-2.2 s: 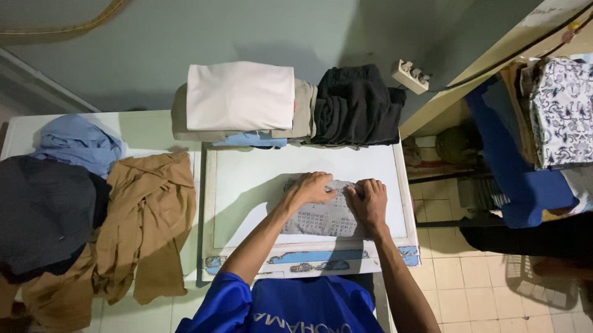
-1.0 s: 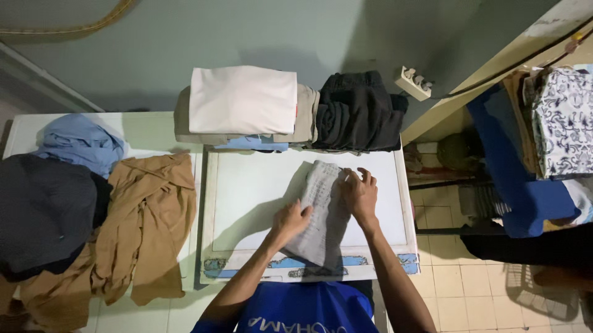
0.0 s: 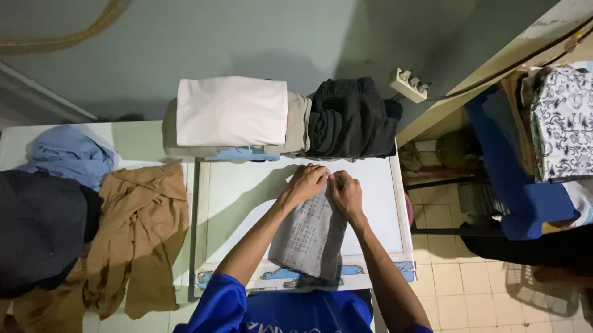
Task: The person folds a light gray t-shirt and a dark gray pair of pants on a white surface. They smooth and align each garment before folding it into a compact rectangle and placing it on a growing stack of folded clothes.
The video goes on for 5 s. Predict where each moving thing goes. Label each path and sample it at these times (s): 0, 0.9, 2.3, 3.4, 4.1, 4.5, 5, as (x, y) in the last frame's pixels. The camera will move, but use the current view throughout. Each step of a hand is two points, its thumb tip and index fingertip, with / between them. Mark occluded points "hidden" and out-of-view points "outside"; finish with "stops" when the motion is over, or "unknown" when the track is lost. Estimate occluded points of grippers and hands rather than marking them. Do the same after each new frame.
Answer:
light gray calendar-print t-shirt: (310, 228) (313, 233) (310, 239) (311, 240) (310, 245) (310, 249) (305, 244)
left hand: (326, 175)/(326, 172) (305, 186)/(300, 187) (321, 199)/(331, 191) (302, 194)/(298, 189) (291, 199)/(292, 197) (287, 205)/(288, 201) (281, 201)/(284, 195)
right hand: (331, 176)/(334, 177) (318, 192)/(323, 184) (328, 211)/(337, 197) (327, 198)/(329, 191) (324, 207)/(329, 196) (311, 226)/(327, 199) (291, 240)/(303, 204)

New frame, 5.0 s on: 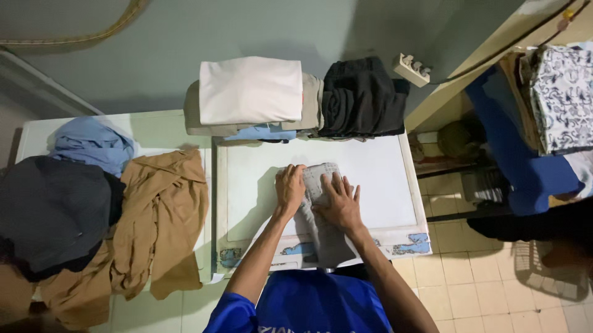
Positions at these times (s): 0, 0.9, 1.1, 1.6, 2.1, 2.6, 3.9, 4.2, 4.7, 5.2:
light gray calendar-print t-shirt: (326, 213) (332, 186) (337, 187) (335, 186) (335, 184) (336, 184) (338, 180) (336, 180) (342, 180) (344, 181)
left hand: (301, 174)/(303, 167) (299, 177)/(296, 166) (302, 166)/(296, 159) (296, 162)/(291, 163) (294, 164)/(292, 161) (306, 186)/(300, 169) (300, 176)/(285, 159) (302, 154)/(297, 147) (304, 153)/(303, 150) (309, 175)/(288, 164)
right hand: (313, 210)/(323, 175) (327, 199)/(322, 168) (329, 192)/(328, 171) (381, 168)/(391, 157) (382, 166)/(387, 161) (379, 171)/(386, 164) (367, 182)/(369, 177) (380, 151)/(385, 144) (382, 157)/(382, 152) (382, 173)/(393, 162)

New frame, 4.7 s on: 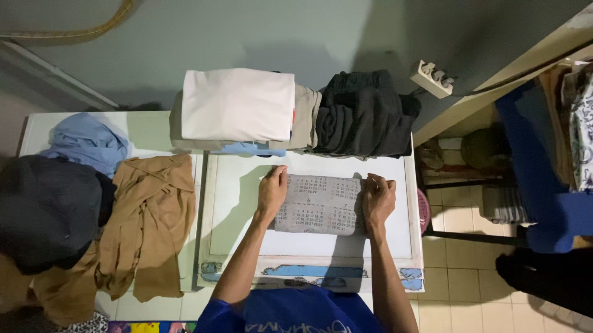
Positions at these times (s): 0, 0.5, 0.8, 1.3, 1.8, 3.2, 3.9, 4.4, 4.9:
light gray calendar-print t-shirt: (323, 203) (324, 205) (321, 207) (317, 226) (322, 240) (287, 255) (241, 195) (237, 125) (250, 108)
left hand: (285, 172)/(285, 168) (288, 195)/(269, 181) (289, 202)/(274, 192) (283, 214)/(274, 204) (291, 238)/(281, 218) (248, 264)/(234, 245) (196, 203)/(185, 178) (175, 122)/(176, 104) (197, 111)/(200, 106)
right hand: (370, 183)/(370, 177) (365, 201)/(380, 189) (353, 214)/(371, 208) (356, 234)/(366, 230) (355, 252)/(363, 240) (326, 239)/(328, 218) (293, 186)/(300, 166) (299, 118)/(306, 107) (299, 105)/(305, 104)

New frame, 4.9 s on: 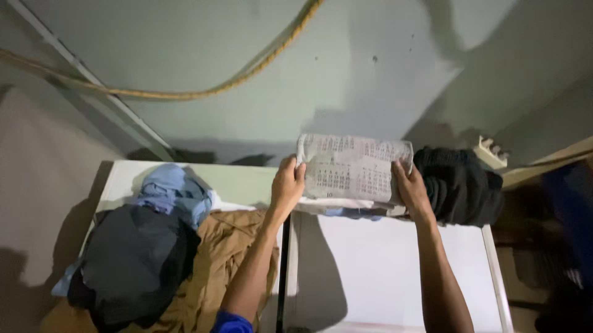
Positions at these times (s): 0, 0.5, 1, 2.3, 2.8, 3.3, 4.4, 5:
light gray calendar-print t-shirt: (354, 168) (355, 169) (351, 168) (350, 171) (332, 168) stops
left hand: (302, 169)/(300, 164) (324, 161)/(319, 145) (348, 165)/(344, 143) (348, 169)/(345, 144) (331, 199)/(336, 190) (315, 276)/(318, 264) outside (130, 290)/(91, 280)
right hand: (398, 167)/(395, 165) (391, 165)/(421, 143) (360, 158)/(371, 141) (359, 162)/(372, 144) (376, 188)/(376, 183) (382, 257)/(377, 251) (298, 284)/(292, 278) (159, 283)/(150, 253)

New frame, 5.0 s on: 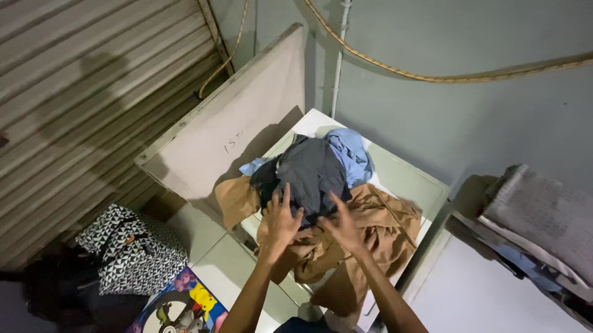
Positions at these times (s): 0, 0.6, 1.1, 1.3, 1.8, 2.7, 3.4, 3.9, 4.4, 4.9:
dark gray pants: (312, 176) (305, 184) (335, 229) (374, 258) outside outside outside outside outside outside
left hand: (301, 210)/(286, 185) (321, 220)/(319, 214) (404, 315)/(403, 307) outside outside outside (514, 312)/(487, 313) (531, 327)/(513, 314) (476, 293)/(467, 279) outside
right hand: (321, 219)/(332, 194) (344, 225)/(342, 220) (425, 312)/(420, 308) outside outside outside outside outside outside outside

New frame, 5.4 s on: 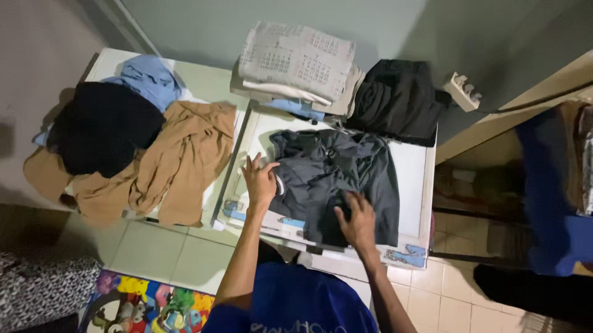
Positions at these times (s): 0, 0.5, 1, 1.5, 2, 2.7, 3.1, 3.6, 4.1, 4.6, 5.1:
left hand: (271, 174)/(277, 165) (323, 199)/(317, 175) (278, 183)/(273, 185) (315, 200)/(308, 173) (307, 187)/(294, 165) (278, 115)/(277, 116) (330, 159)/(331, 150) (315, 182)/(310, 152) (321, 166)/(323, 148) (313, 150)/(306, 137) (296, 121)/(298, 110)
right hand: (337, 209)/(348, 193) (346, 227)/(367, 192) (393, 213)/(399, 193) (353, 210)/(366, 180) (365, 213)/(375, 191) (362, 150)/(366, 151) (364, 164)/(371, 153) (356, 173)/(357, 163) (362, 170)/(362, 164) (394, 173)/(391, 165) (425, 147)/(432, 137)

